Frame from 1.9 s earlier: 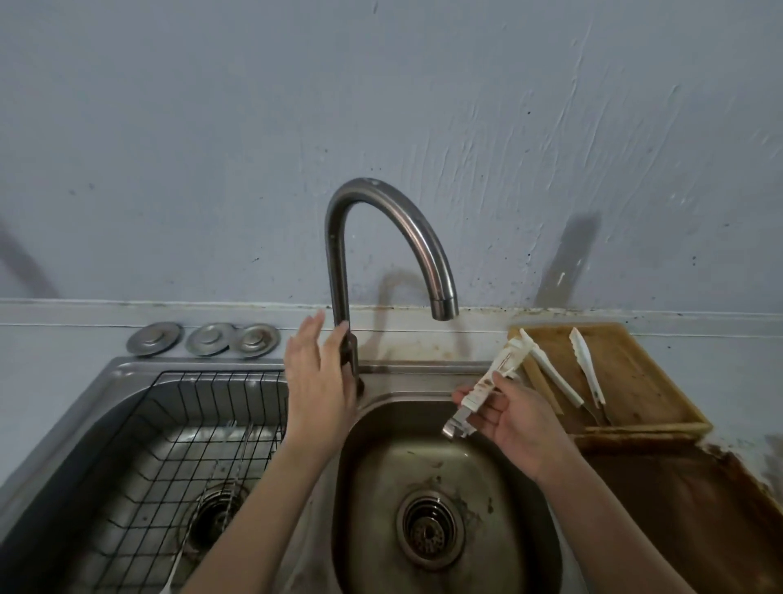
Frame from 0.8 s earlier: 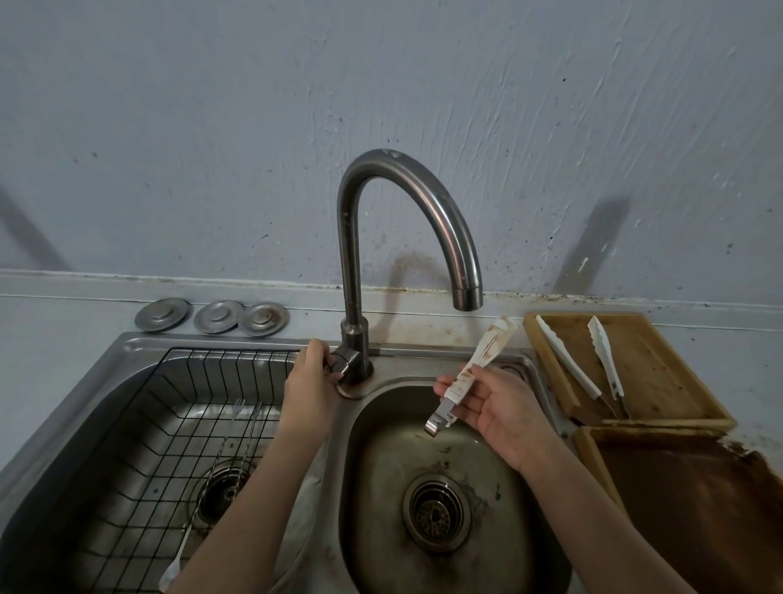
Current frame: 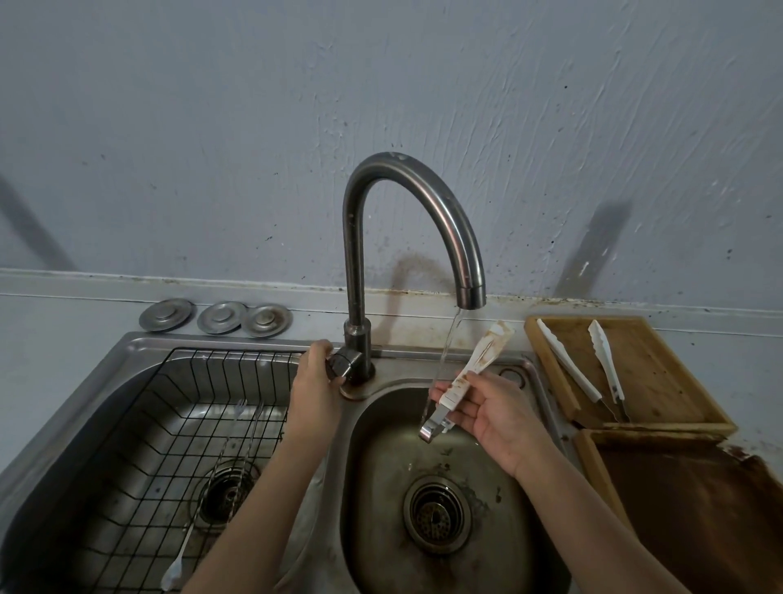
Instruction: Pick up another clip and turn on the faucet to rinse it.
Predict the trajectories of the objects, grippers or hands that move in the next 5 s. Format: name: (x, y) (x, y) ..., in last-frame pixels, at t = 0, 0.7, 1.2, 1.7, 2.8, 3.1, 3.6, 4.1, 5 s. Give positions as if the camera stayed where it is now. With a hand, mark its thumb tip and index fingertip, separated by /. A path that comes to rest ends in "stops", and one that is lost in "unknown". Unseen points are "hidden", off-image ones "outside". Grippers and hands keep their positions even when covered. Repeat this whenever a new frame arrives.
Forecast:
white plastic tongs with metal hinge: (464, 380) (453, 386) (447, 387) (444, 384) (438, 415) (446, 417) (447, 426) (465, 434) (484, 401)
left hand: (339, 380)/(337, 355) (418, 412)/(411, 428) (420, 409)/(419, 416) (421, 415)/(420, 426) (441, 422)/(451, 426) (453, 424)/(461, 427) (426, 409)/(454, 431) (423, 419)/(443, 445) (415, 395)/(430, 405)
right hand: (465, 372)/(454, 373) (430, 388)/(426, 385) (420, 399)/(419, 385) (427, 383)/(409, 384) (454, 416)/(454, 428) (462, 426)/(462, 433) (460, 429)/(465, 435) (484, 425)/(486, 442) (492, 427)/(475, 417)

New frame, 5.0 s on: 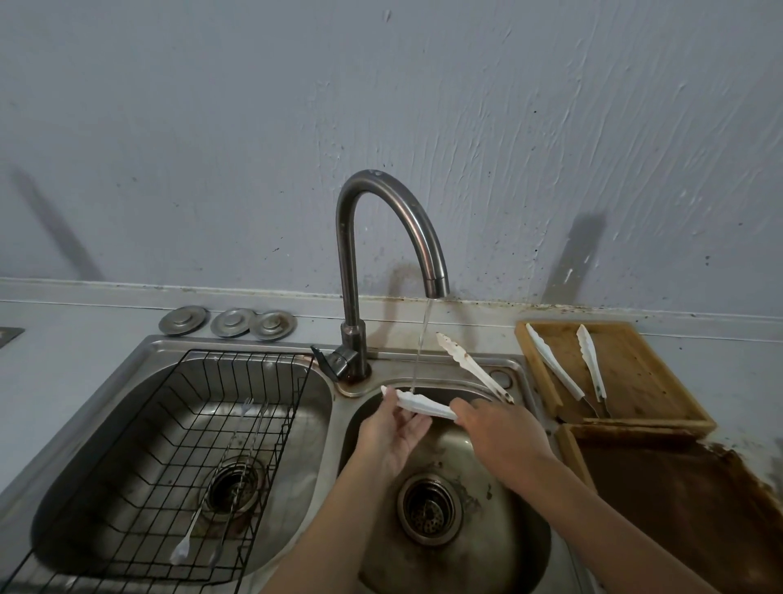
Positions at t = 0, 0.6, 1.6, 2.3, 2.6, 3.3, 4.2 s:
white plastic tongs with metal hinge: (465, 393) (457, 404) (466, 399) (474, 397) (481, 401) (484, 395) (493, 408)
left hand: (402, 388)/(418, 399) (397, 379)/(407, 392) (402, 386)/(413, 395) (396, 396)/(409, 376) (398, 389)/(405, 359) (427, 383)/(427, 368) (422, 397)/(432, 393)
right hand: (470, 415)/(456, 407) (471, 405)/(461, 404) (496, 399)/(500, 416) (498, 400)/(492, 416) (506, 406)/(492, 408) (503, 408)/(498, 426) (490, 438)/(509, 445)

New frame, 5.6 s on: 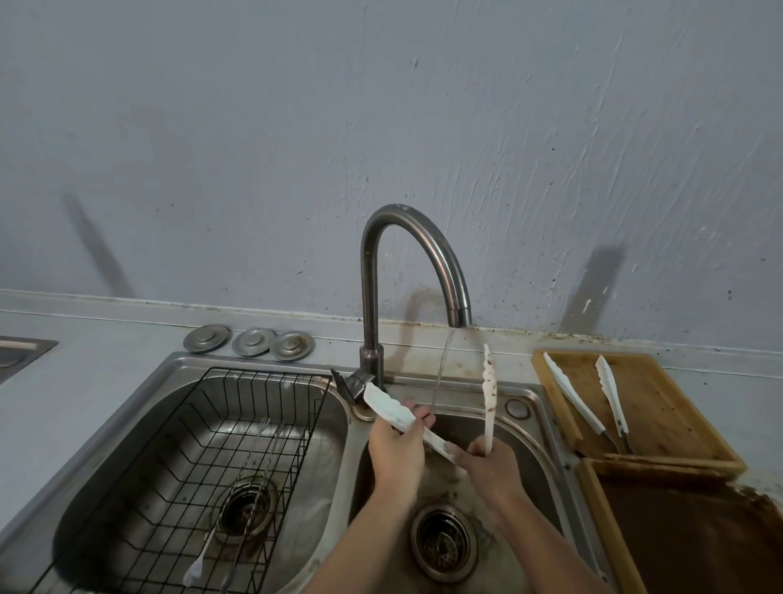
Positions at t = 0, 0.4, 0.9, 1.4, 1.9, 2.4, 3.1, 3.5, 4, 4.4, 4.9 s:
white plastic tongs with metal hinge: (455, 427) (483, 424) (480, 428) (481, 431) (494, 420) (442, 393) (439, 413) (425, 386) (434, 414) (458, 438) (477, 447)
left hand: (425, 422)/(420, 407) (433, 411)/(434, 394) (445, 418)/(438, 408) (420, 388)/(423, 387) (403, 400)/(414, 415) (445, 407)/(461, 403) (441, 417)/(456, 418) (419, 390)/(431, 390) (438, 416)/(435, 409) (442, 420)/(445, 426) (418, 416)/(447, 426)
right hand: (443, 448)/(471, 460) (469, 453)/(487, 462) (475, 471)/(481, 474) (481, 472)/(485, 481) (531, 409)/(513, 420) (454, 405)/(444, 419) (443, 417)/(445, 441) (423, 408)/(421, 417) (450, 426)/(451, 440) (476, 438)/(477, 452) (497, 441)/(504, 465)

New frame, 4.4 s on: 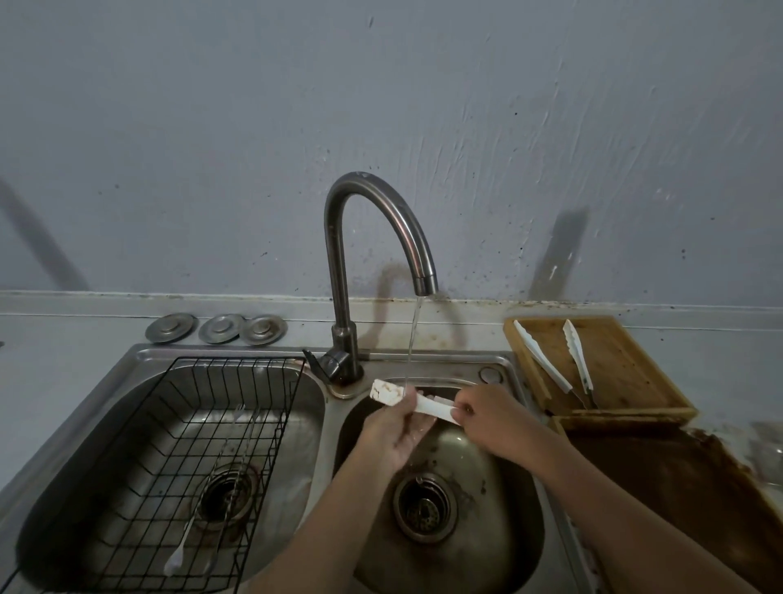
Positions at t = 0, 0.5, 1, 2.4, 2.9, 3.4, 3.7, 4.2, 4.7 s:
white plastic tongs with metal hinge: (433, 407) (451, 413) (458, 412) (428, 362) (414, 361) (469, 390) (474, 399) (464, 399) (458, 390)
left hand: (417, 391)/(420, 396) (393, 389)/(422, 396) (395, 397)/(412, 391) (410, 366)/(344, 323) (398, 366)/(340, 323) (386, 391)/(395, 389) (399, 395)/(404, 392) (421, 422)/(406, 430) (413, 407)/(412, 415)
right hand: (450, 405)/(452, 419) (470, 406)/(477, 427) (490, 413)/(487, 422) (436, 366)/(457, 370) (422, 371)/(445, 375) (500, 397)/(498, 399) (504, 406)/(503, 404) (490, 382)/(489, 392) (479, 370)/(479, 380)

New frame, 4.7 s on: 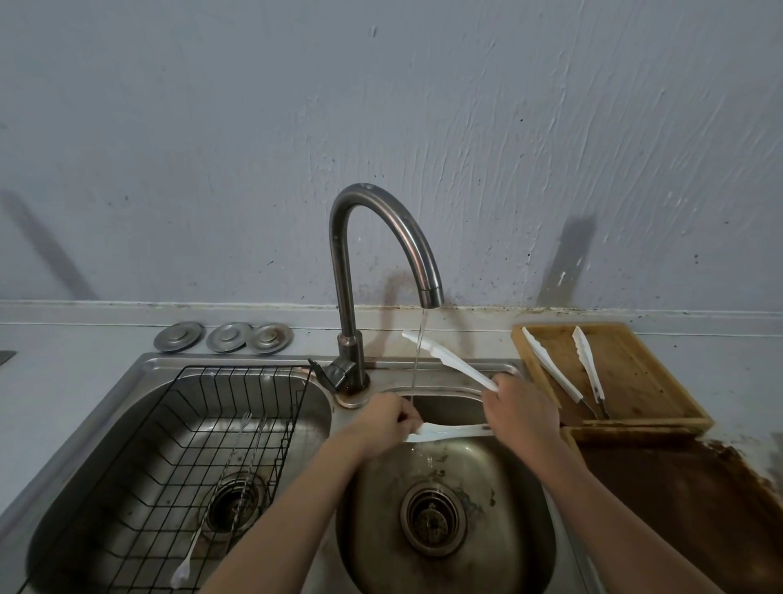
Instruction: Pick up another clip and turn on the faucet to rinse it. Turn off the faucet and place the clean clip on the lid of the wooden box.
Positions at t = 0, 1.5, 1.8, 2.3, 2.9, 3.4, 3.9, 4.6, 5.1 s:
white plastic tongs with metal hinge: (465, 400) (460, 422) (440, 417) (434, 420) (460, 441) (436, 482) (444, 486) (613, 369) (594, 366)
left hand: (420, 418)/(419, 426) (402, 357)/(405, 366) (416, 346)/(430, 353) (328, 378)/(291, 351) (332, 361)/(321, 356) (332, 362)/(320, 356) (335, 367)/(319, 357) (537, 404)/(553, 373) (541, 406)/(556, 357)
right hand: (486, 381)/(487, 390) (449, 436)/(441, 416) (447, 380)/(414, 444) (433, 390)/(431, 446) (444, 402)/(446, 454) (429, 449)/(436, 457) (445, 491)/(456, 479) (596, 382)/(631, 352) (588, 366)/(611, 351)

